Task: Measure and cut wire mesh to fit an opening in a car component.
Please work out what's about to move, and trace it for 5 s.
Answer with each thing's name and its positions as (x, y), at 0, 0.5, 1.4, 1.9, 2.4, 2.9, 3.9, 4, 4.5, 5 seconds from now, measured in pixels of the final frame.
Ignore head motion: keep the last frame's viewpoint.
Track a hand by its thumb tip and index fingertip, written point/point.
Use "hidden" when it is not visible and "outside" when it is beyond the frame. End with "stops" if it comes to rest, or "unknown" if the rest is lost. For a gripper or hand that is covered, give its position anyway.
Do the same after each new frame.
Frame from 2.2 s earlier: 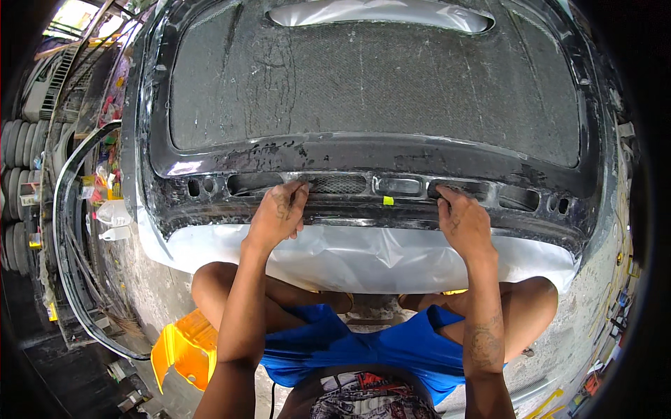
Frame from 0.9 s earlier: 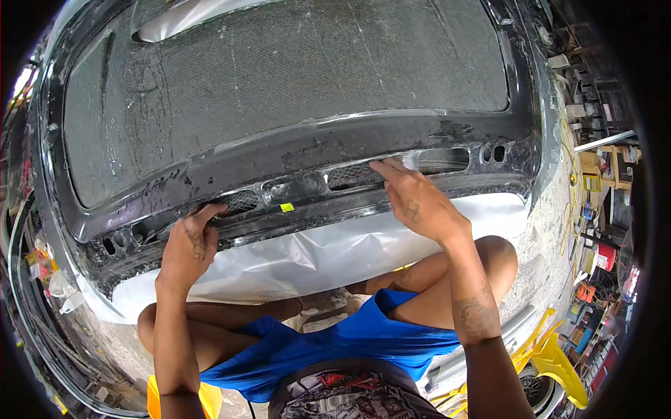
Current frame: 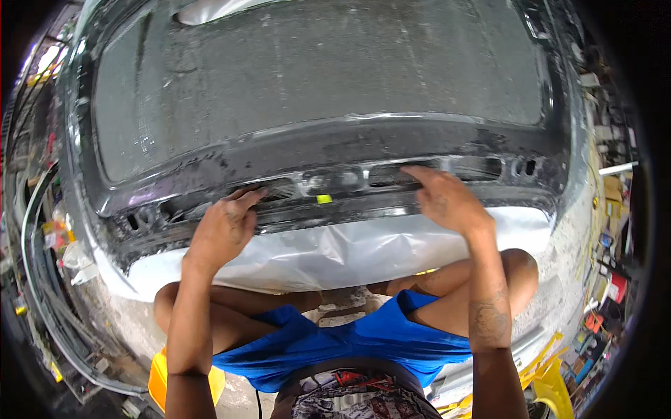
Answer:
left hand: (248, 216)/(264, 191) (257, 214)/(266, 190) (262, 215)/(270, 191) (273, 199)/(265, 198) (280, 197)/(264, 200) (279, 203)/(269, 195) (273, 212)/(269, 191) (272, 212)/(268, 192) (278, 212)/(268, 191) (259, 220)/(260, 195)
right hand: (423, 194)/(406, 168) (387, 204)/(398, 173) (380, 212)/(380, 183) (393, 208)/(392, 184) (395, 209)/(389, 179) (403, 200)/(389, 171) (404, 197)/(390, 174) (404, 197)/(390, 174) (410, 197)/(394, 174) (410, 199)/(399, 181)

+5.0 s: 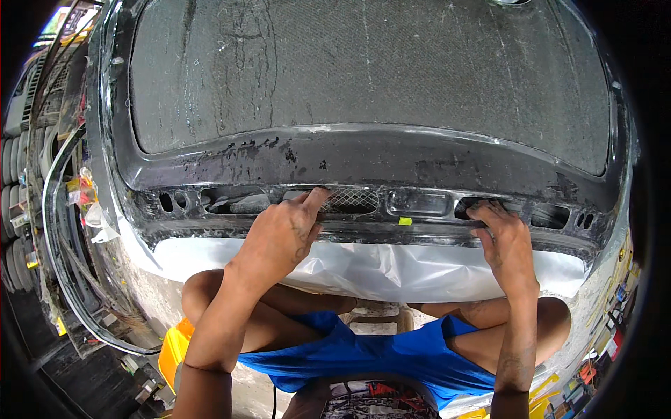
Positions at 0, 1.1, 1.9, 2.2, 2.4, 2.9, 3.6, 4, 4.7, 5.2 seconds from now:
wire mesh strip: (351, 199) (342, 199) (354, 198) (349, 196) (358, 199) (359, 197) (358, 203) (359, 205) (362, 194) (324, 205)
left hand: (319, 227)/(324, 198) (307, 229)/(303, 195) (337, 224)/(318, 197) (328, 228)/(318, 199) (347, 231)/(346, 200) (353, 226)/(350, 188) (353, 229)/(348, 193) (353, 231)/(349, 195) (361, 224)/(356, 189) (267, 201)/(267, 194)
right hand: (482, 232)/(477, 211) (484, 231)/(477, 212) (469, 229)/(466, 203) (463, 222)/(460, 199) (462, 221)/(459, 197) (465, 221)/(460, 202) (459, 231)/(458, 208) (459, 233)/(458, 209) (470, 224)/(478, 202) (451, 204)/(457, 192)

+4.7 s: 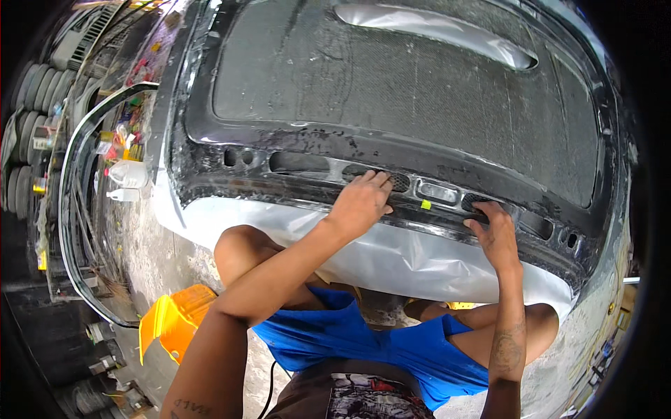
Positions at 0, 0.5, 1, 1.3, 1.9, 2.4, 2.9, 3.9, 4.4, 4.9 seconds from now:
wire mesh strip: (396, 182) (371, 179) (371, 179) (371, 179) (362, 175) (362, 179) (363, 184) (367, 178) (307, 174) (299, 165)
left hand: (388, 211)/(389, 183) (329, 168)/(327, 167) (308, 151)/(317, 153) (282, 147)/(286, 148) (228, 154)/(230, 157) (242, 156)/(243, 162) (239, 163)/(245, 164) (235, 162)/(228, 143) (203, 158)/(209, 157) (220, 183)/(234, 166)
right hand: (471, 222)/(478, 206) (457, 202)/(462, 197) (455, 216)/(460, 211) (410, 218)/(412, 205) (350, 206)/(383, 178) (360, 217)/(391, 183) (367, 226)/(391, 186) (365, 216)/(388, 177) (354, 202)/(368, 188) (352, 199)/(361, 196)

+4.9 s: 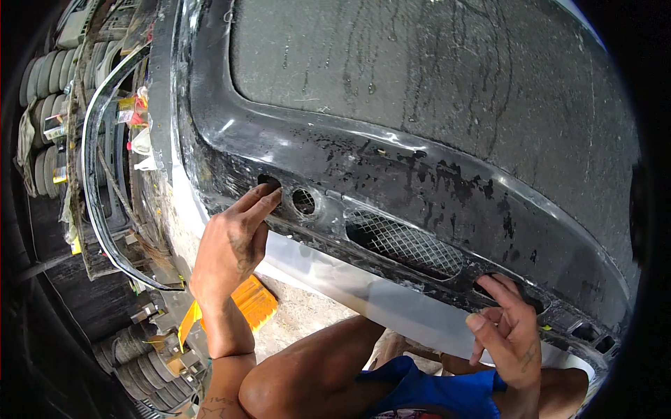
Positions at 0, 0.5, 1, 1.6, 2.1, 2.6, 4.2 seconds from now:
wire mesh strip: (407, 246) (405, 246) (410, 243) (419, 241) (446, 273) (404, 246) (413, 247)
left hand: (258, 225)/(279, 195) (258, 220)/(274, 194) (262, 218)/(278, 197) (215, 207)/(221, 185) (198, 185)/(198, 166) (257, 217)/(271, 203) (266, 222)/(280, 201)
right hand: (471, 321)/(478, 285) (468, 321)/(482, 279) (471, 313)/(484, 279) (480, 311)/(489, 278) (497, 310)/(499, 301) (500, 312)/(500, 311) (462, 322)/(492, 281)

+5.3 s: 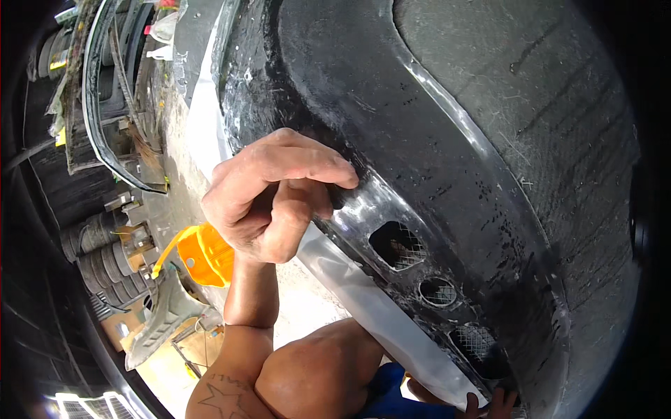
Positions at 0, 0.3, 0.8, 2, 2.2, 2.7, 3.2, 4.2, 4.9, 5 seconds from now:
wire mesh strip: (474, 341) (447, 343) (520, 368) stops
left hand: (291, 180)/(331, 164) (265, 208)/(296, 192) (308, 298)/(350, 286) outside outside (475, 361)/(486, 344) (516, 296)/(491, 268) (513, 257)/(482, 229) (513, 279)/(477, 239) (512, 272)/(473, 232)
right hand: (470, 398)/(493, 388) (457, 399)/(488, 385) (471, 407)/(498, 373) (518, 366)/(530, 353) (518, 372)/(529, 362) (520, 358)/(531, 349) (531, 414)/(537, 408) (528, 409)/(542, 378) stops

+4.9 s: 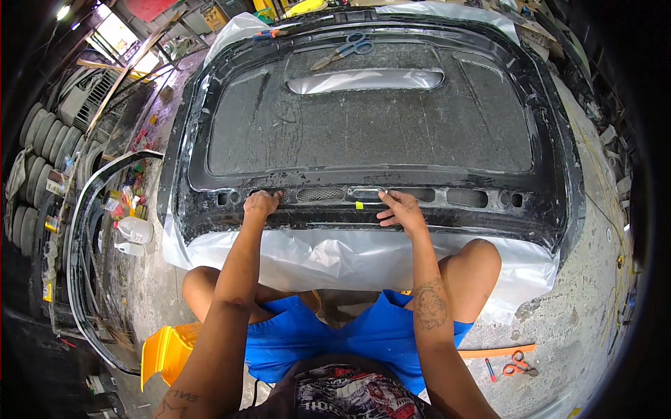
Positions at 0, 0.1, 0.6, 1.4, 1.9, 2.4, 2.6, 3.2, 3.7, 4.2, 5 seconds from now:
left hand: (280, 194)/(265, 204) (275, 192)/(258, 202) (283, 197)/(263, 204) (267, 199)/(257, 200) (260, 199)/(259, 201) (259, 198)/(259, 201) (266, 196)/(261, 193) (268, 197)/(266, 199) (277, 194)/(276, 196) (290, 193)/(290, 195) (284, 195)/(286, 194)
right hand: (380, 192)/(386, 194) (377, 190)/(382, 192) (376, 190)/(380, 196) (372, 190)/(377, 196) (372, 189)/(380, 196) (371, 188)/(382, 194) (373, 190)/(385, 195) (372, 186)/(388, 193) (369, 184)/(389, 192) (372, 181)/(378, 192) (365, 180)/(373, 191)

